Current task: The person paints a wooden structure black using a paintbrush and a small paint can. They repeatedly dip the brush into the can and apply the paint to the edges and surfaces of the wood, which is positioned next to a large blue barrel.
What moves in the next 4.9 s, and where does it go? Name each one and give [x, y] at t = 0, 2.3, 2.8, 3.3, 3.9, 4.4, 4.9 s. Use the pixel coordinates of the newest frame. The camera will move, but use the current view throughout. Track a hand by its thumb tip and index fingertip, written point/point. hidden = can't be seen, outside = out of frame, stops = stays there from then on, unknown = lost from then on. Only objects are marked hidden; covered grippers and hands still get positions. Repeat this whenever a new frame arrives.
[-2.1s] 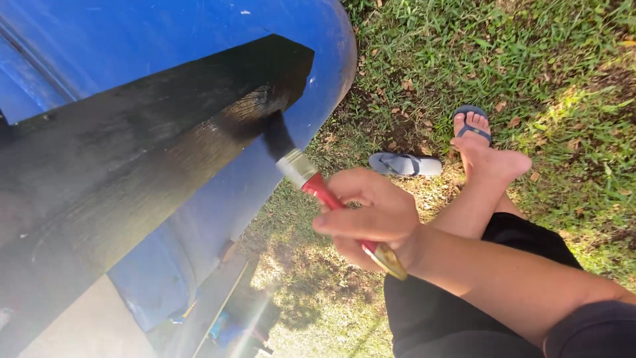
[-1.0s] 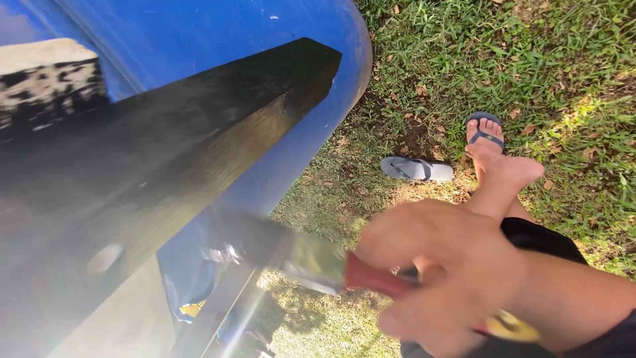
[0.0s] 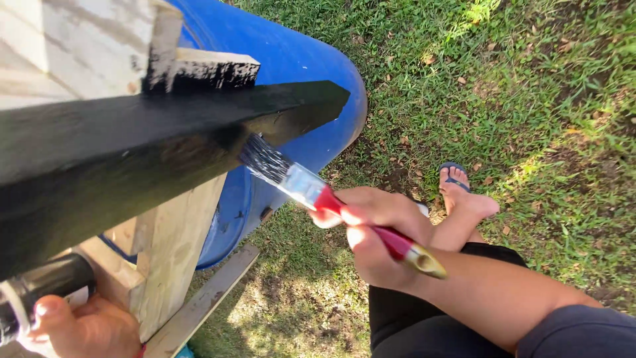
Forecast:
red-handled paintbrush: [333, 206] [387, 137] [338, 270] [371, 270] outside outside outside
small paint can with white flip lid: [45, 293] hidden [60, 273] [32, 290] [42, 263] outside outside
right hand: [355, 225]/[349, 212] [388, 146]/[384, 136] [355, 287]/[341, 271] [373, 295]/[379, 264] outside/[483, 350] outside outside

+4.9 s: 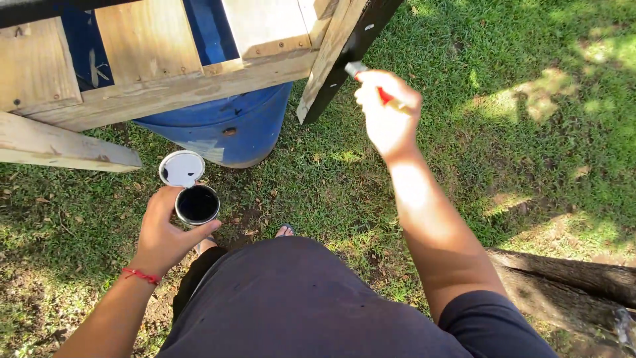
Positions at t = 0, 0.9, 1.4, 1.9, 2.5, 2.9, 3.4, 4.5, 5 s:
red-handled paintbrush: [379, 89] [491, 156] [426, 180] [314, 201] [82, 291] [205, 261] [240, 260] [359, 205] [228, 190]
small paint can with white flip lid: [198, 205] [208, 232] [259, 244] [148, 290] outside outside [11, 289] [230, 173] [153, 185]
left hand: [219, 226]/[193, 191] [233, 247]/[210, 225] [287, 269]/[256, 219] [188, 327]/[147, 267] outside outside/[12, 287] [24, 334]/[34, 261] [247, 169]/[230, 131] [167, 184]/[161, 134]
right hand: [363, 84]/[360, 78] [493, 157]/[489, 172] [428, 203]/[420, 201] [313, 236]/[312, 221] [78, 337]/[71, 287] [186, 274]/[206, 278] [224, 260]/[227, 256] [376, 232]/[363, 202] [208, 202]/[218, 184]

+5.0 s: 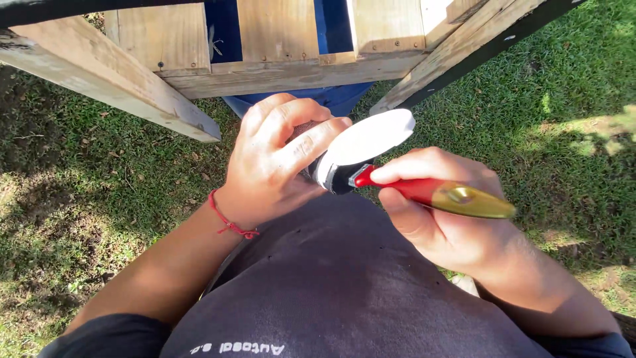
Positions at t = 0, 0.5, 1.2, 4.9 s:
red-handled paintbrush: [397, 184] [399, 184] [499, 227] [479, 32]
small paint can with white flip lid: [330, 167] [328, 166] [346, 145] hidden
left hand: [345, 168]/[347, 122] [338, 174]/[346, 125] [369, 188]/[350, 119] unknown
right hand: [383, 193]/[379, 176] [388, 194]/[380, 178] [557, 275]/[524, 267] [435, 55]/[453, 53]

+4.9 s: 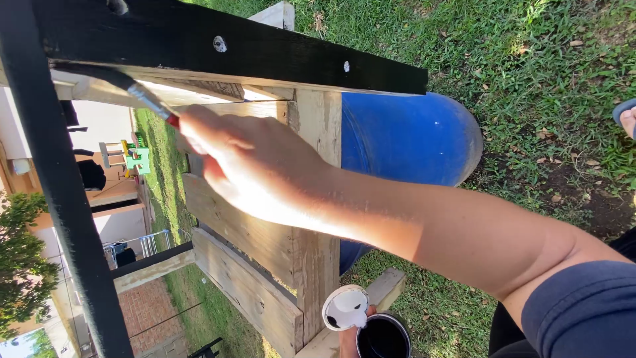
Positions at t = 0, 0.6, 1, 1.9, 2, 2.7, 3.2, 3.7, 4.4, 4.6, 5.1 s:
red-handled paintbrush: [179, 122] [203, 158] [204, 158] [206, 171] [178, 138] [223, 205] [213, 167] [102, 194] [153, 133] [133, 175] [140, 151]
small paint can with white flip lid: hidden hidden [373, 336] [364, 353] [359, 351] outside outside stops
right hand: [224, 161]/[208, 152] [240, 188]/[225, 177] [238, 188]/[230, 184] [240, 198]/[229, 201] [225, 172]/[209, 177] [259, 226]/[245, 234] [256, 191]/[241, 187] [124, 208]/[177, 215] [182, 153]/[158, 137] [161, 184]/[142, 182] [163, 155]/[205, 180]

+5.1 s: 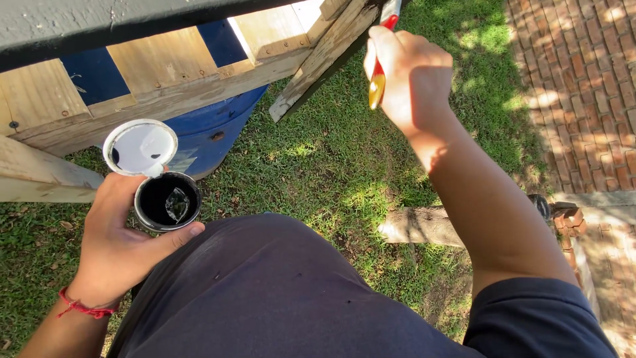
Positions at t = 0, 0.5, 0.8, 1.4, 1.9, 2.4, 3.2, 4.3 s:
red-handled paintbrush: [386, 35] [351, 44] [350, 47] [355, 37] [346, 43] [288, 93] [307, 62] [327, 55]
small paint can with white flip lid: [167, 202] [155, 210] [145, 214] [143, 205] [134, 195] [125, 194] [159, 177] [158, 168]
left hand: [195, 227]/[166, 184] [188, 232]/[153, 190] [179, 234]/[141, 192] [173, 234]/[150, 181] [160, 229]/[140, 164] [151, 226]/[134, 167] [186, 210]/[166, 156] [184, 202]/[167, 151]
right hand: [375, 40]/[372, 75] [343, 60]/[342, 76] [337, 52]/[342, 52] [342, 42]/[342, 46] [343, 41]/[344, 46] [278, 122]/[285, 84] [295, 64]/[288, 60] [323, 54]/[315, 49]

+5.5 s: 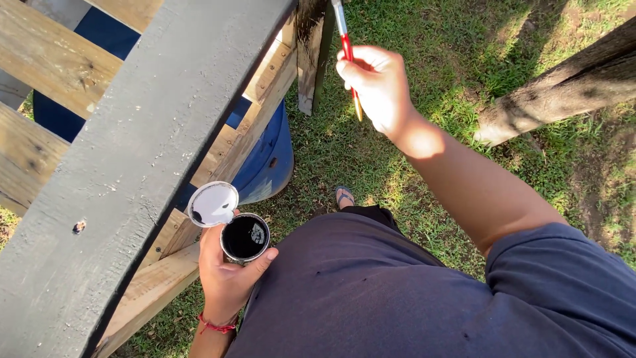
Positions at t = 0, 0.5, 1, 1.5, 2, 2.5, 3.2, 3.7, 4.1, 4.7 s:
red-handled paintbrush: [347, 48] [366, 21] outside [371, 42] [377, 57] [346, 81] [340, 36] [320, 38] [308, 44] [296, 37]

